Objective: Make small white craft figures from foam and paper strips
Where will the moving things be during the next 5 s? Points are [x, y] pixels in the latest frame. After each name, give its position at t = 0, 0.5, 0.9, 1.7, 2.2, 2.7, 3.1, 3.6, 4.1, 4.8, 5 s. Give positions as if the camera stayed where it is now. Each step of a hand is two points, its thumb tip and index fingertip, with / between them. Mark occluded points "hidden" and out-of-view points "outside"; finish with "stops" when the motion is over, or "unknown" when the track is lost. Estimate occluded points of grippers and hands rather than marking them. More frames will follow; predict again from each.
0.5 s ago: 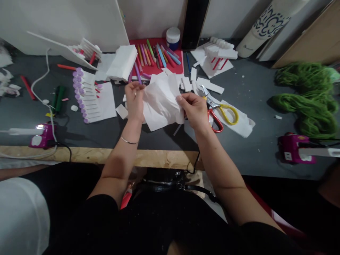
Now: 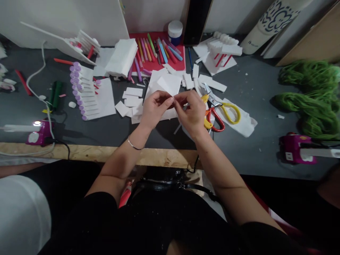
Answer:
white tissue sheet: [169, 96] [169, 93] [169, 92] [169, 96] [168, 95] [167, 96] [169, 96] [168, 98] [174, 104] stops
left hand: [177, 97]/[169, 100] [173, 93]/[168, 100] [174, 97]/[168, 101] [171, 107]/[169, 107] [172, 106]/[167, 107] [169, 105]/[166, 105] [170, 106]/[168, 106] [168, 108]/[168, 109] [170, 106]/[168, 107] [157, 87]/[154, 93] [159, 88]/[152, 95]
right hand: [174, 99]/[173, 102] [175, 100]/[172, 100] [175, 99]/[174, 100] [174, 105]/[173, 108] [174, 104]/[173, 107] [174, 106]/[173, 108] [173, 106]/[172, 107] [174, 109]/[173, 109] [177, 100]/[178, 102] [192, 91]/[184, 96] [198, 88]/[181, 89]

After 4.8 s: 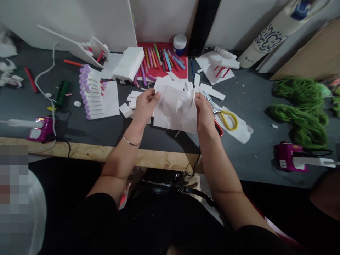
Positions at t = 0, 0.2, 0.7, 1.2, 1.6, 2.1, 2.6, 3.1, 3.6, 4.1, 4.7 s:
white tissue sheet: [176, 109] [178, 109] [173, 112] [177, 116] [175, 116] [174, 113] [170, 121] [173, 120] [175, 118] stops
left hand: [162, 92]/[158, 97] [163, 93]/[156, 99] [162, 91]/[156, 98] [179, 102]/[174, 106] [176, 104]/[173, 106] [173, 105]/[170, 107] [162, 115]/[162, 109] [173, 110]/[171, 112] [176, 110]/[175, 112] stops
right hand: [194, 97]/[186, 102] [200, 95]/[183, 96] [184, 102]/[183, 106] [182, 104]/[176, 103] [180, 106]/[172, 101] [176, 111]/[169, 103] [175, 111]/[172, 112] [177, 108]/[173, 108] [181, 108]/[178, 111] stops

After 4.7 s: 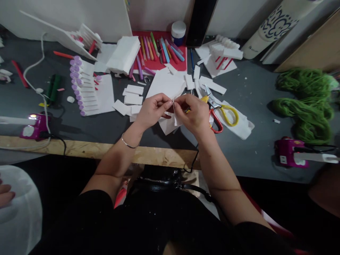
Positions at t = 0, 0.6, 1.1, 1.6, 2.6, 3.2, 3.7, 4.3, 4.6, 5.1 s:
white tissue sheet: [172, 113] [166, 94] [171, 101] [167, 91] [169, 87] [166, 83] [167, 83] [167, 86] [167, 92] [168, 95]
left hand: [173, 104]/[170, 107] [159, 83]/[173, 95] [157, 116]/[156, 101] [154, 104]/[149, 92] [147, 83]/[148, 88] [143, 79]/[140, 89] [142, 79]/[141, 90] [144, 79]/[140, 91] [148, 82]/[143, 84] [161, 111]/[173, 116]
right hand: [176, 104]/[174, 106] [168, 115]/[164, 117] [197, 92]/[195, 80] [187, 92]/[187, 92] [185, 90]/[188, 103] [186, 90]/[185, 100] [192, 88]/[190, 97] [188, 89]/[188, 100] [187, 89]/[188, 100] [182, 87]/[181, 100]

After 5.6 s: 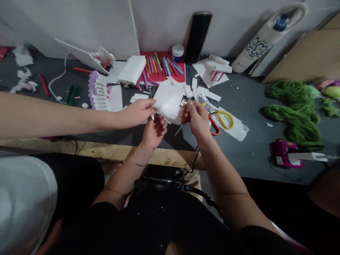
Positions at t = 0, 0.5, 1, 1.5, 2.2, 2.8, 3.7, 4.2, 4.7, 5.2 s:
left hand: [156, 110]/[159, 123] [174, 127]/[169, 131] [174, 130]/[171, 133] [171, 127]/[171, 125] [183, 109]/[182, 108] [187, 107]/[181, 110] [182, 105]/[175, 110] [186, 112]/[180, 113] [188, 113]/[184, 111] [185, 107]/[182, 108]
right hand: [188, 99]/[185, 110] [177, 128]/[172, 130] [184, 124]/[177, 127] [200, 125]/[201, 121] [194, 109]/[190, 104] [184, 110]/[183, 111] [183, 109]/[180, 112] [185, 112]/[185, 113] [187, 109]/[186, 113] [186, 111]/[184, 109]

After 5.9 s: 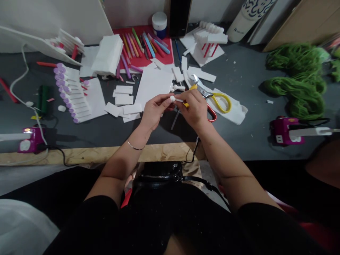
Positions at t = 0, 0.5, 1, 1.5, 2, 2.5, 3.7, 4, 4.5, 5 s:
small white ball-headed craft figure: [173, 99] [173, 101] [172, 101] [172, 106] [170, 105] [166, 108] [169, 103] [168, 105] [170, 103] [163, 97]
left hand: [174, 98]/[173, 97] [175, 103]/[175, 100] [164, 91]/[170, 109] [175, 107]/[166, 114] [169, 99]/[167, 113] [164, 93]/[165, 115] [169, 105]/[169, 98] [174, 110]/[176, 102] [177, 109]/[177, 99] [169, 102]/[168, 105]
right hand: [173, 102]/[172, 100] [173, 101]/[172, 102] [173, 102]/[173, 103] [174, 106]/[176, 108] [169, 107]/[172, 108] [167, 111]/[170, 112] [168, 102]/[171, 108] [167, 107]/[171, 109] [169, 95]/[171, 107] [176, 103]/[173, 98]

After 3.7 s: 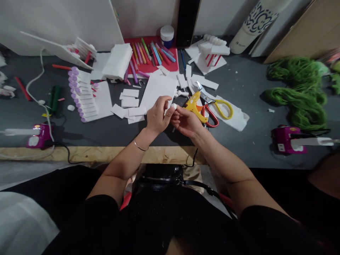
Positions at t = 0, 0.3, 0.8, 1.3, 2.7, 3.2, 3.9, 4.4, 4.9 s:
small white ball-headed craft figure: [174, 107] [173, 109] [175, 107] [169, 101] [175, 106] [176, 107] hidden hidden hidden
left hand: [174, 109]/[173, 102] [179, 114]/[180, 106] [181, 113]/[181, 104] [174, 105]/[172, 109] [175, 102]/[171, 114] [176, 105]/[172, 115] [167, 105]/[163, 114] [147, 116]/[147, 118] [133, 124]/[135, 128]
right hand: [173, 106]/[175, 112] [171, 111]/[175, 113] [174, 99]/[175, 111] [181, 107]/[177, 102] [173, 110]/[171, 101] [173, 108]/[172, 107] [182, 101]/[179, 93] [136, 120]/[129, 109] [91, 122]/[88, 99]

